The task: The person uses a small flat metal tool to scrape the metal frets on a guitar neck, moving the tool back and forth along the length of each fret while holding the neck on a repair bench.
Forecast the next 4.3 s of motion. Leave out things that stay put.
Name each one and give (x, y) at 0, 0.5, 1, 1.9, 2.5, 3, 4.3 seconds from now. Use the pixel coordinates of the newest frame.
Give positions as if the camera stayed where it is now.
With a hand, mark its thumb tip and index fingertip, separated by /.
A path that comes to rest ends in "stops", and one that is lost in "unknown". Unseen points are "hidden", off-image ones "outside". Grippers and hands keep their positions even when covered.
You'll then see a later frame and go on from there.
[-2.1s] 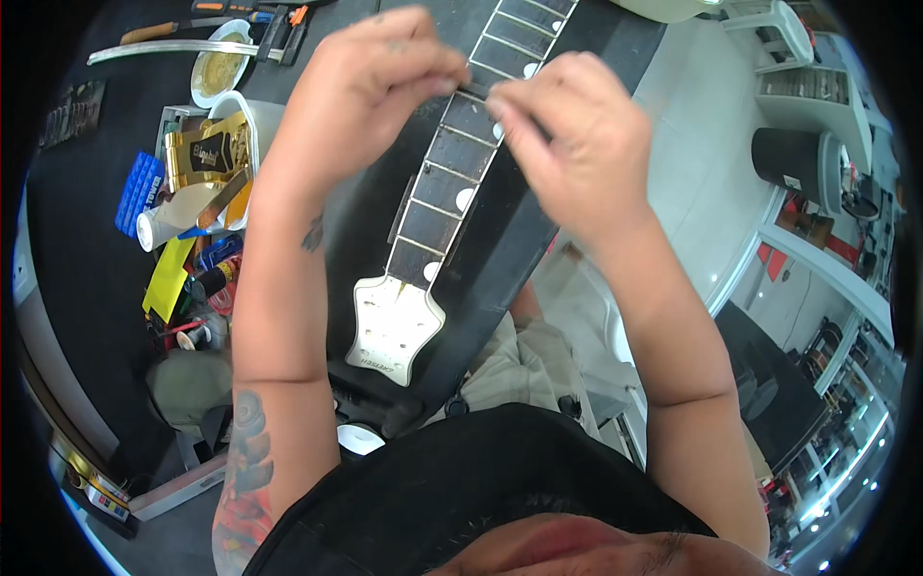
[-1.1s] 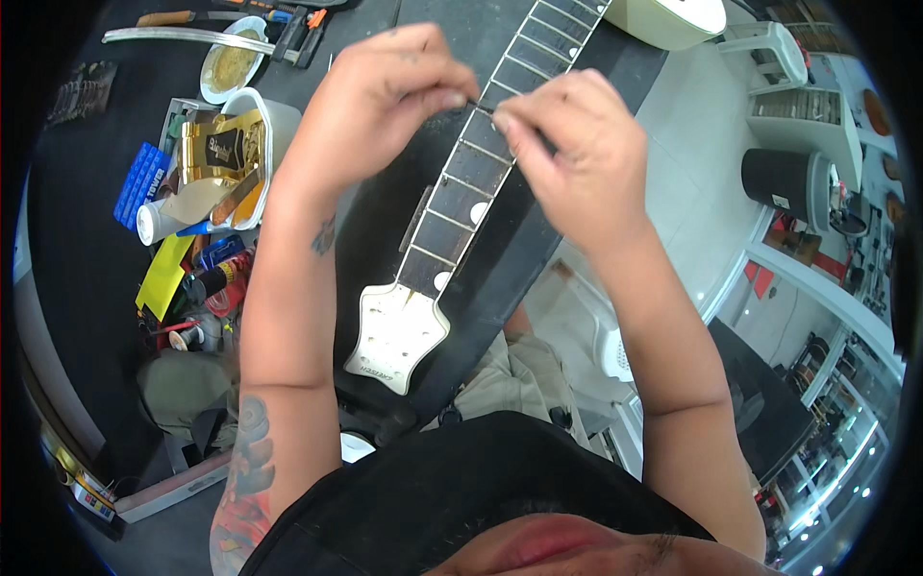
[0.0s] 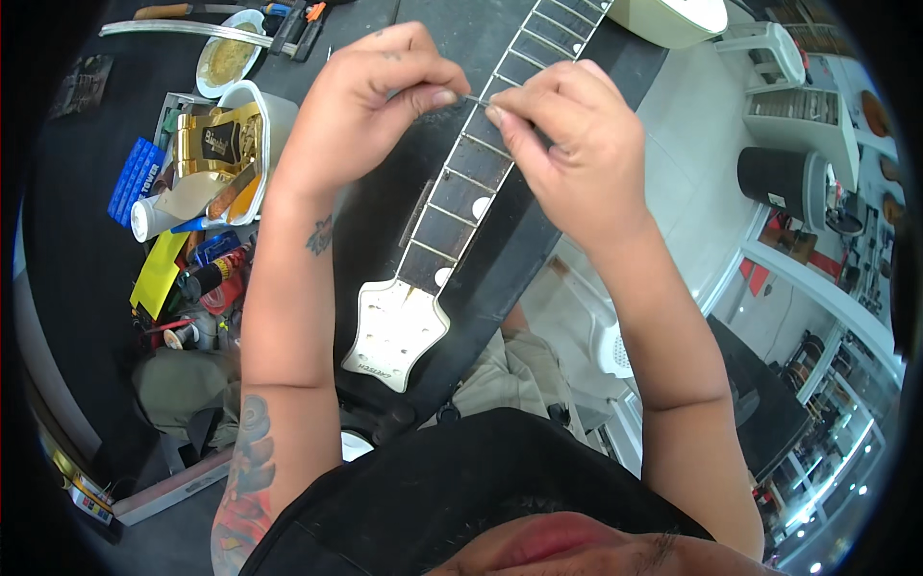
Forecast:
small flat metal scraper blade: (479, 101) (486, 97) (505, 70) (514, 66) (510, 76) (504, 69) (509, 86)
left hand: (447, 93)/(461, 84) (454, 83)/(468, 74) (474, 66)/(483, 55) (487, 61)/(494, 49) (484, 58)/(490, 49) (471, 58)/(478, 46) (477, 70)/(487, 60)
right hand: (503, 114)/(501, 105) (505, 114)/(508, 105) (522, 90)/(524, 81) (532, 75)/(537, 62) (526, 81)/(531, 70) (525, 74)/(528, 64) (532, 94)/(535, 83)

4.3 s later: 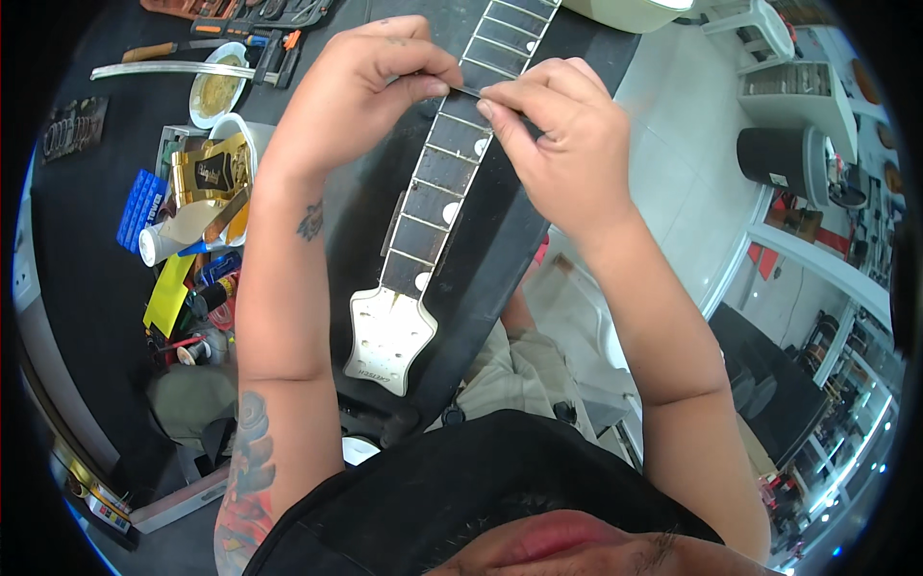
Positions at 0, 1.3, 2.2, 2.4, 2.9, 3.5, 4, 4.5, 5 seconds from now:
small flat metal scraper blade: (470, 92) (484, 89) (507, 70) (495, 93) (510, 82) (515, 73) (499, 162) (479, 56) (480, 66)
left hand: (439, 81)/(447, 70) (453, 73)/(463, 60) (471, 62)/(483, 48) (471, 74)/(482, 61) (479, 70)/(489, 59) (484, 67)/(497, 54) (460, 144)/(478, 132) (454, 48)/(459, 39) (448, 53)/(457, 41)
right hand: (493, 97)/(494, 86) (507, 98)/(507, 89) (523, 88)/(525, 79) (522, 99)/(525, 90) (530, 96)/(531, 87) (532, 94)/(537, 86) (516, 172)/(521, 156) (502, 65)/(508, 55) (506, 66)/(509, 57)

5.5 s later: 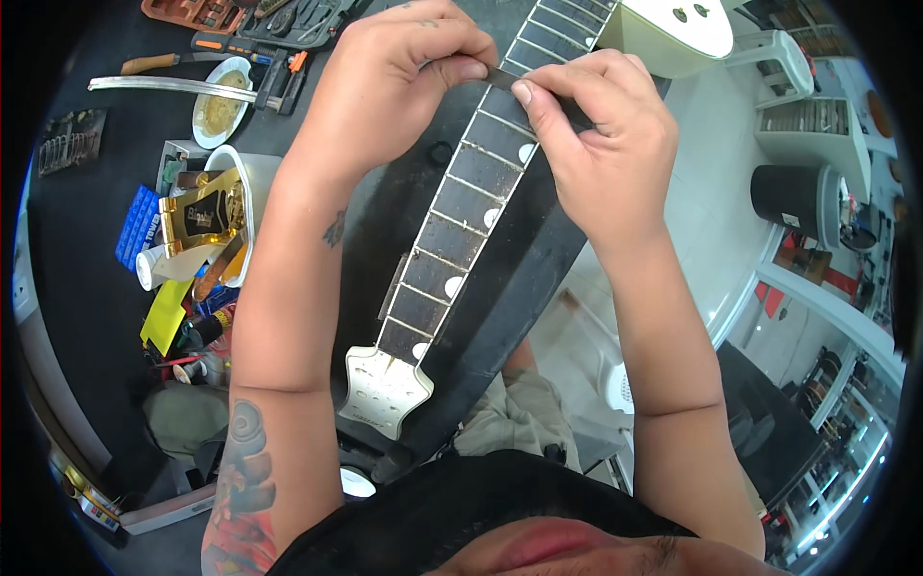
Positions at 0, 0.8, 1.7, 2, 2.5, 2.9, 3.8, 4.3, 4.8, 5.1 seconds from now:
small flat metal scraper blade: (503, 81) (499, 119) (509, 122) (513, 123) (534, 90) (530, 114) (525, 123) (543, 111) (546, 109) (543, 118)
left hand: (467, 75)/(478, 63) (466, 97)/(476, 86) (488, 101)/(493, 90) (482, 102)/(495, 91) (497, 87)/(506, 75) (497, 100)/(507, 88) (500, 118)/(510, 103) (497, 102)/(511, 91) (514, 99)/(528, 87) (509, 104)/(526, 93)
right hand: (527, 104)/(535, 97) (525, 131)/(530, 119) (536, 129)/(542, 122) (543, 126)/(543, 115) (551, 120)/(555, 109) (552, 129)/(556, 119) (552, 136)/(554, 124) (561, 137)/(564, 124) (566, 136)/(571, 126) (567, 137)/(572, 128)

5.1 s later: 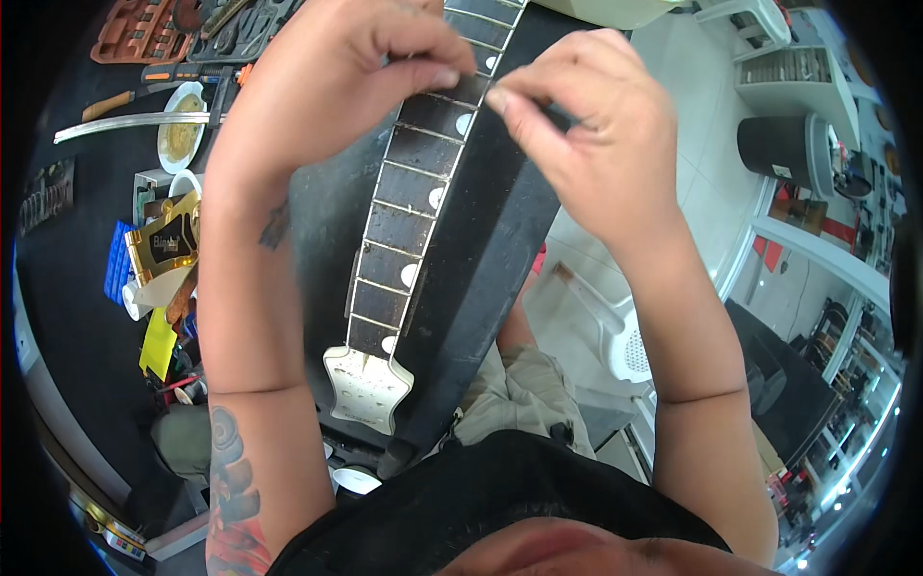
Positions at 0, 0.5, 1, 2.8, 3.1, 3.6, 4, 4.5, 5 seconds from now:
small flat metal scraper blade: (477, 86) (467, 108) (489, 70) (444, 54) (455, 55) (448, 43) (444, 64) (439, 48) (442, 46)
left hand: (439, 79)/(455, 64) (430, 97)/(446, 81) (450, 75)/(464, 59) (363, 34)/outside (409, 54)/(430, 31) (397, 51)/(417, 28) (388, 57)/(415, 34) (383, 52)/(409, 27) (380, 58)/(407, 34)
right hand: (507, 102)/(509, 92) (506, 113)/(504, 98) (515, 96)/(518, 84) (490, 76)/(491, 61) (476, 67)/(480, 54) (472, 72)/(474, 53) (471, 73)/(472, 56) (466, 64)/(463, 47) (466, 65)/(466, 48)

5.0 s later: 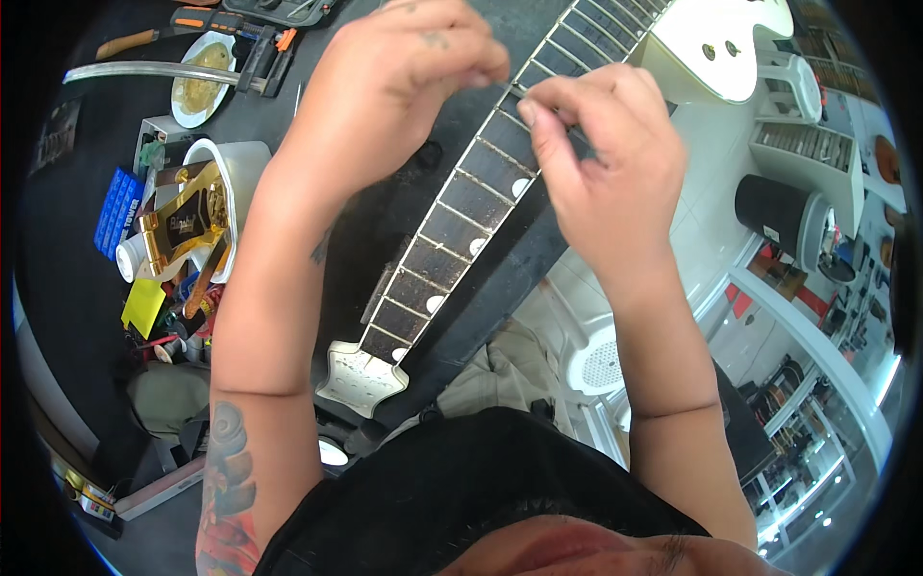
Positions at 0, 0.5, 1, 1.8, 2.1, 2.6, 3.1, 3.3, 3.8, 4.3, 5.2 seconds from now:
small flat metal scraper blade: (515, 92) (499, 110) (509, 73) (518, 103) (531, 101) (525, 107) (529, 129) (548, 99) (534, 137) (554, 119) (559, 117)
left hand: (447, 80)/(484, 68) (458, 89)/(479, 81) (466, 66)/(490, 57) (478, 94)/(496, 82) (489, 86)/(507, 83) (478, 95)/(506, 87) (475, 106)/(511, 100) (503, 91)/(526, 80) (482, 107)/(519, 100) (505, 104)/(535, 99) (516, 93)/(544, 86)
right hand: (530, 117)/(539, 105) (522, 133)/(526, 115) (524, 110)/(533, 92) (532, 137)/(541, 120) (540, 133)/(550, 120) (539, 138)/(551, 123) (552, 136)/(559, 124) (564, 124)/(570, 113) (555, 144)/(562, 133) (562, 145)/(573, 135) (575, 136)/(588, 124)

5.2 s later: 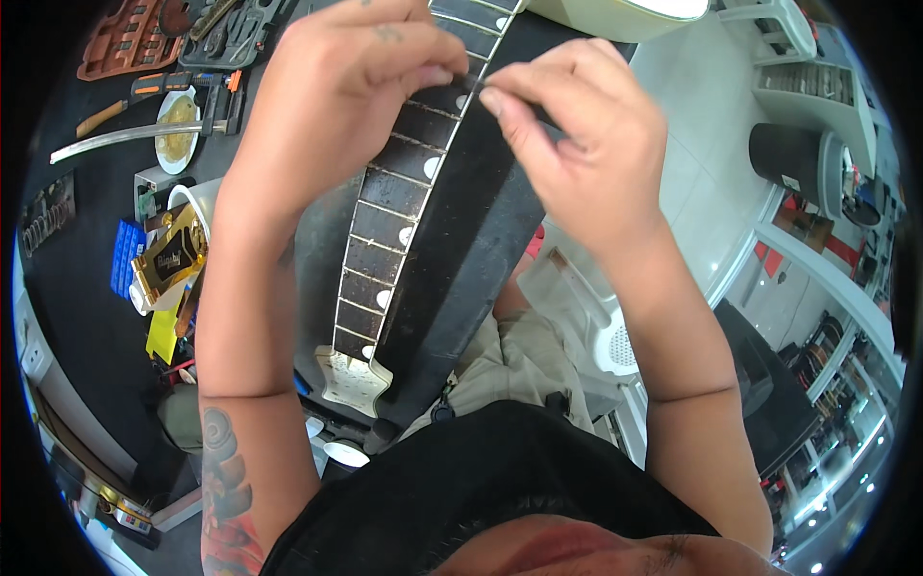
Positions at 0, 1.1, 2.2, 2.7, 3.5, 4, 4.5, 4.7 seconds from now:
small flat metal scraper blade: (473, 85) (484, 65) (461, 68) (450, 77) (438, 39) (422, 68) (420, 37) (411, 57)
left hand: (425, 75)/(448, 59) (435, 67)/(454, 52) (423, 57)/(442, 45) (412, 68)/(429, 54) (396, 43)/(417, 33) (387, 55)/(402, 44) (384, 45)/(398, 33) (382, 54)/(393, 41)
right hand: (499, 101)/(502, 84) (507, 89)/(507, 75) (490, 82)/(488, 67) (483, 80)/(477, 67) (464, 68)/(458, 52) (451, 69)/(444, 57) (450, 54)/(442, 41) (442, 62)/(435, 46)

